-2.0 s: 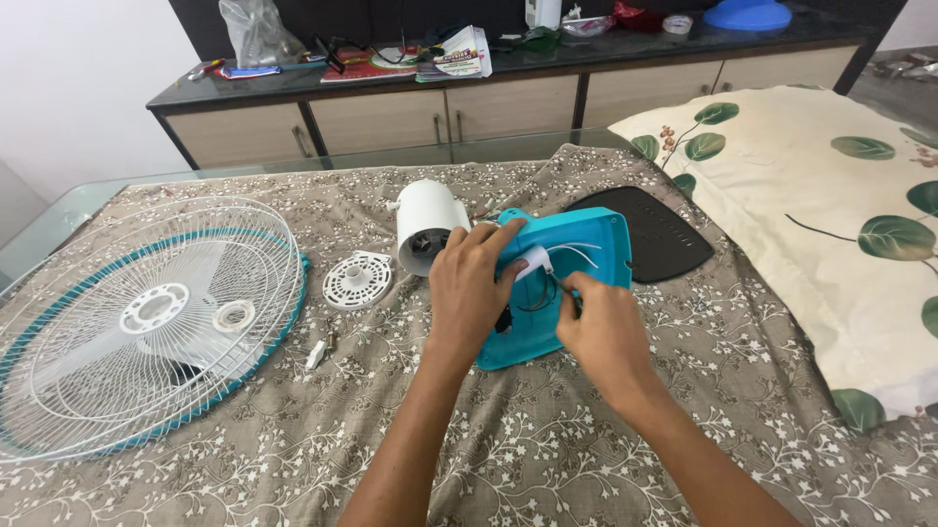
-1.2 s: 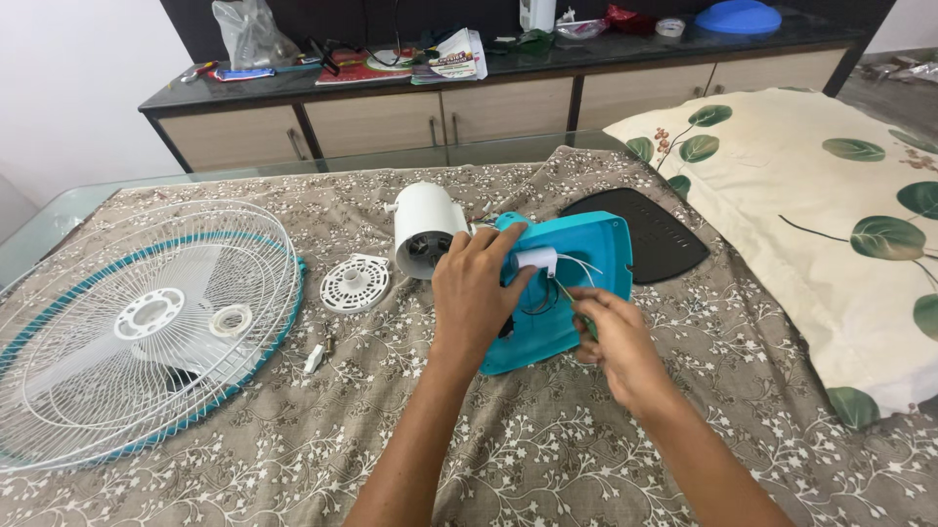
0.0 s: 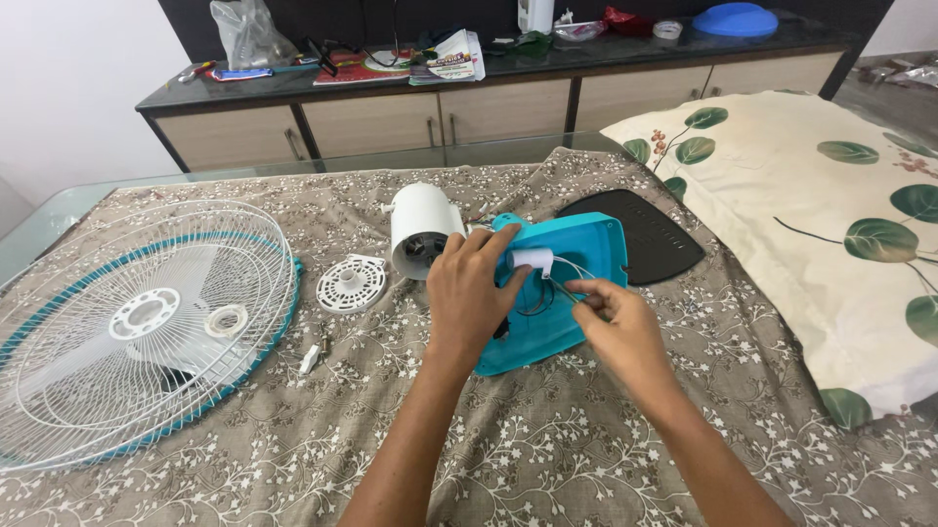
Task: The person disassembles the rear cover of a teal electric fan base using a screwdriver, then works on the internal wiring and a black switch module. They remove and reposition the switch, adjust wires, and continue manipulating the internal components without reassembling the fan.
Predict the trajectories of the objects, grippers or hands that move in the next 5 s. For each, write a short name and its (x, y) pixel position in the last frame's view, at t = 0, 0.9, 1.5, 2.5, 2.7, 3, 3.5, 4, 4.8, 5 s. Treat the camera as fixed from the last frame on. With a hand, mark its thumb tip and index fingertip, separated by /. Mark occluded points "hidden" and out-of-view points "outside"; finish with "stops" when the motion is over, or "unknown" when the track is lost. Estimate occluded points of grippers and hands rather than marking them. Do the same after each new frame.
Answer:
green-handled screwdriver: (576, 300) (578, 302) (575, 301) (572, 296) (583, 297) (569, 289) (565, 291) (567, 287) (754, 340) (749, 343)
right hand: (574, 308)/(565, 284) (570, 296)/(574, 287) (575, 310)/(570, 297) (585, 317)/(580, 306) (573, 304)/(583, 279) (542, 282)/(550, 273) (546, 282)/(550, 271) (545, 291)/(553, 278) (725, 358)/(732, 353) (721, 362)/(731, 358)

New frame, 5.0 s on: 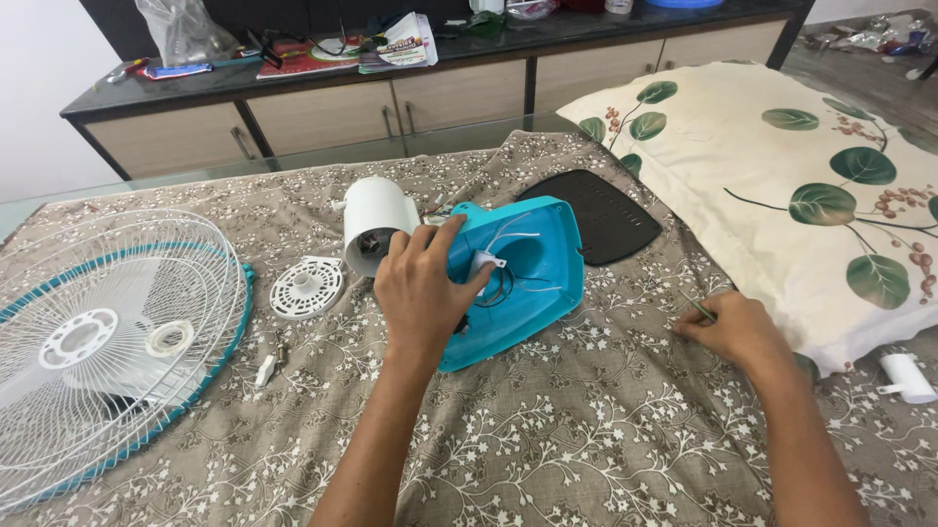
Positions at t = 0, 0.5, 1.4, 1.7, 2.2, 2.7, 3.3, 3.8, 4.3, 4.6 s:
green-handled screwdriver: (705, 312) (707, 288) (588, 286) (716, 309) (732, 315) (520, 307) (480, 310) (470, 325) (484, 321) (486, 320)
white capacitor with wires: (484, 263) (484, 263) (546, 281) (670, 309) (688, 321) stops
black switch module: (460, 322) (460, 322) (460, 322) (460, 322) (460, 322) (460, 322) (460, 322) (432, 306) (444, 304) (448, 307)
left hand: (490, 267)/(458, 218) (493, 268)/(460, 216) (501, 265)/(455, 218) (496, 258)/(457, 218) (456, 274)/(398, 218) (454, 319)/(417, 288) (448, 320)/(430, 308) (433, 313)/(428, 300) (434, 315)/(429, 302) (438, 315)/(432, 308)
right hand: (681, 333)/(690, 327) (667, 283)/(676, 277) (568, 283)/(574, 271) (689, 309)/(704, 302) (706, 322)/(723, 309) (524, 325)/(509, 290) (476, 312)/(485, 296) (444, 329)/(465, 312) (449, 324)/(473, 315) (450, 323)/(470, 311)

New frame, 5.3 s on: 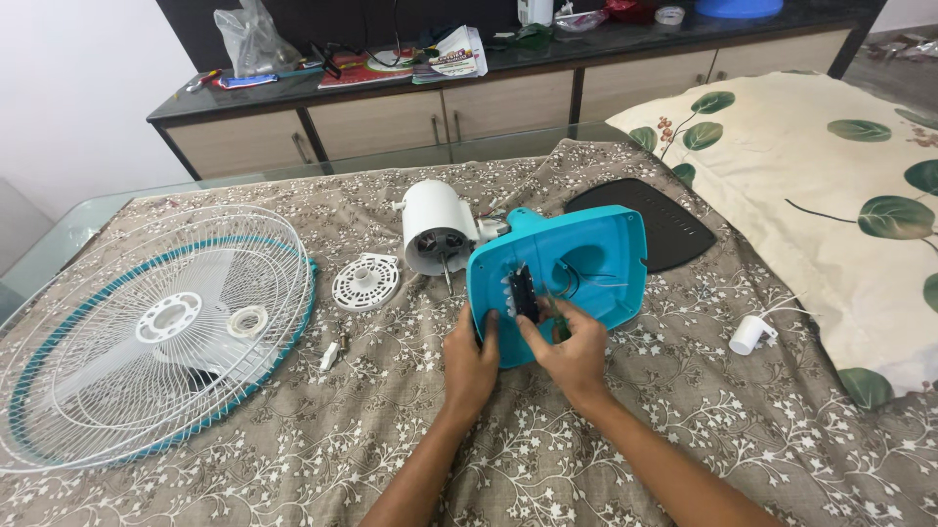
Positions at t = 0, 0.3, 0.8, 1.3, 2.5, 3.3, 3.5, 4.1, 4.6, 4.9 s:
green-handled screwdriver: (558, 322) (532, 349) (578, 361) (721, 349) (669, 388) stops
black switch module: (523, 294) (492, 328) (544, 361) (680, 347) (695, 352) stops
left hand: (494, 313)/(489, 308) (493, 330)/(486, 303) (494, 315)/(490, 308) (495, 315)/(490, 303) (410, 314)/(381, 281) (249, 355)/(295, 313) (244, 346)/(288, 304) (229, 356)/(277, 313) (237, 354)/(285, 311) (242, 350)/(289, 310)
right hand: (521, 321)/(535, 302) (500, 353)/(510, 326) (565, 380)/(558, 349) (706, 366)/(703, 336) (657, 297)/(713, 244) (583, 319)/(631, 275) (586, 307)/(588, 286) (572, 302)/(568, 303) (564, 301)/(559, 303) (568, 304)/(565, 296)

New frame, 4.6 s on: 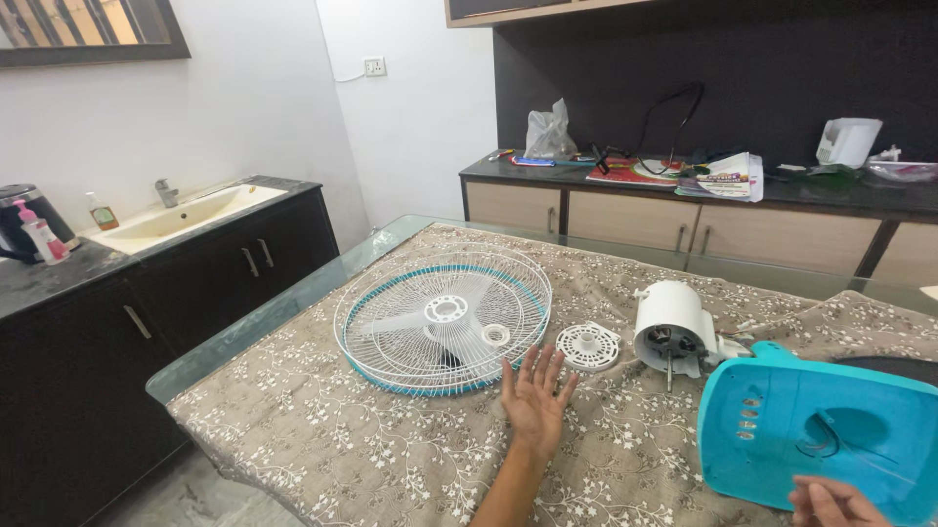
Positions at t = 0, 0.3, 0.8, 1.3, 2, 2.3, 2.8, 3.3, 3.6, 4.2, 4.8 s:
black switch module: outside outside outside outside outside outside outside outside outside outside (869, 502)
left hand: (504, 359)/(538, 345) (508, 358)/(540, 345) (520, 363)/(551, 349) (528, 366)/(559, 353) (555, 367)/(580, 353) (637, 412)/(635, 380) (756, 428)/(717, 385) (761, 460)/(719, 407) (764, 460)/(720, 406) (763, 456)/(721, 405) (744, 436)/(722, 407)
right hand: (808, 468)/(797, 468) (810, 476)/(805, 466) (853, 489)/(852, 473) (920, 509)/(903, 483) outside outside outside outside outside outside (884, 525)/(881, 502)

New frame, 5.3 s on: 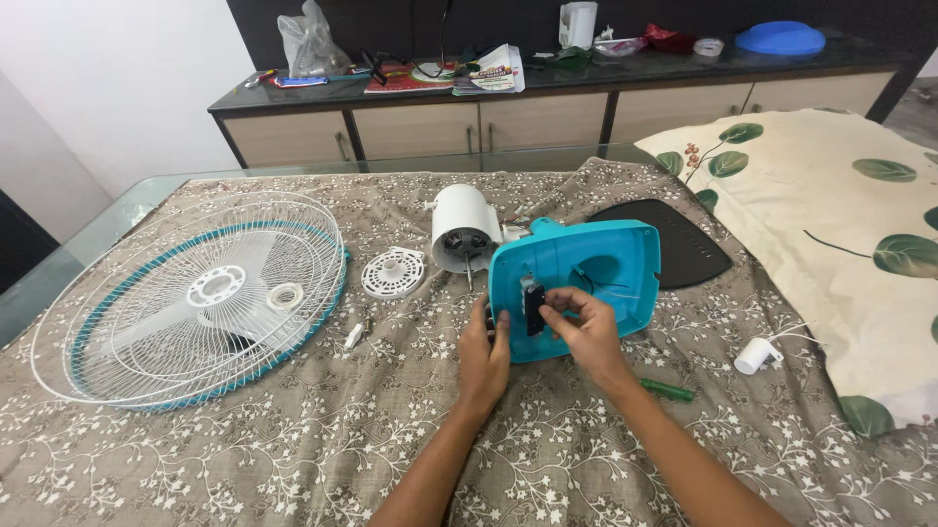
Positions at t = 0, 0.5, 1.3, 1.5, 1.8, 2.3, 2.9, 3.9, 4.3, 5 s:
left hand: (506, 310)/(493, 290) (536, 303)/(509, 279) (538, 306)/(511, 286) stops
right hand: (541, 310)/(543, 300) (543, 302)/(540, 290) (543, 303)/(545, 294) (548, 311)/(549, 293) (546, 314)/(548, 293) (546, 316)/(547, 293) (545, 313)/(547, 292) (555, 315)/(553, 299) (625, 314)/(620, 302) (752, 348)/(760, 338)

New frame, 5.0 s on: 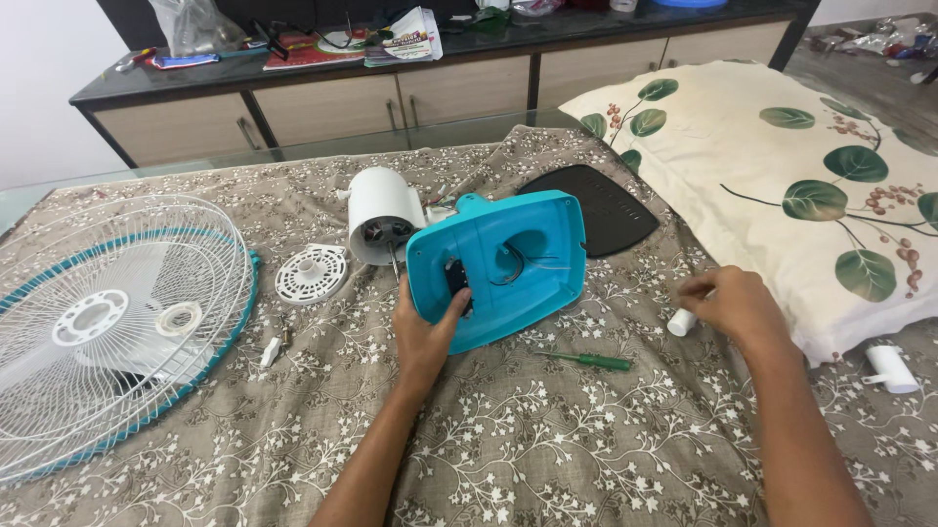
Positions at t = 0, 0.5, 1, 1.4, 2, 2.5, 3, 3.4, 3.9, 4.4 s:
right hand: (678, 304)/(685, 292) (685, 309)/(686, 290) (670, 305)/(674, 294) (660, 291)/(672, 283) (468, 336)/(466, 323) (478, 326)/(472, 319) (479, 326)/(474, 319) (477, 328)/(472, 322) (474, 324)/(472, 318) (471, 322)/(471, 318)

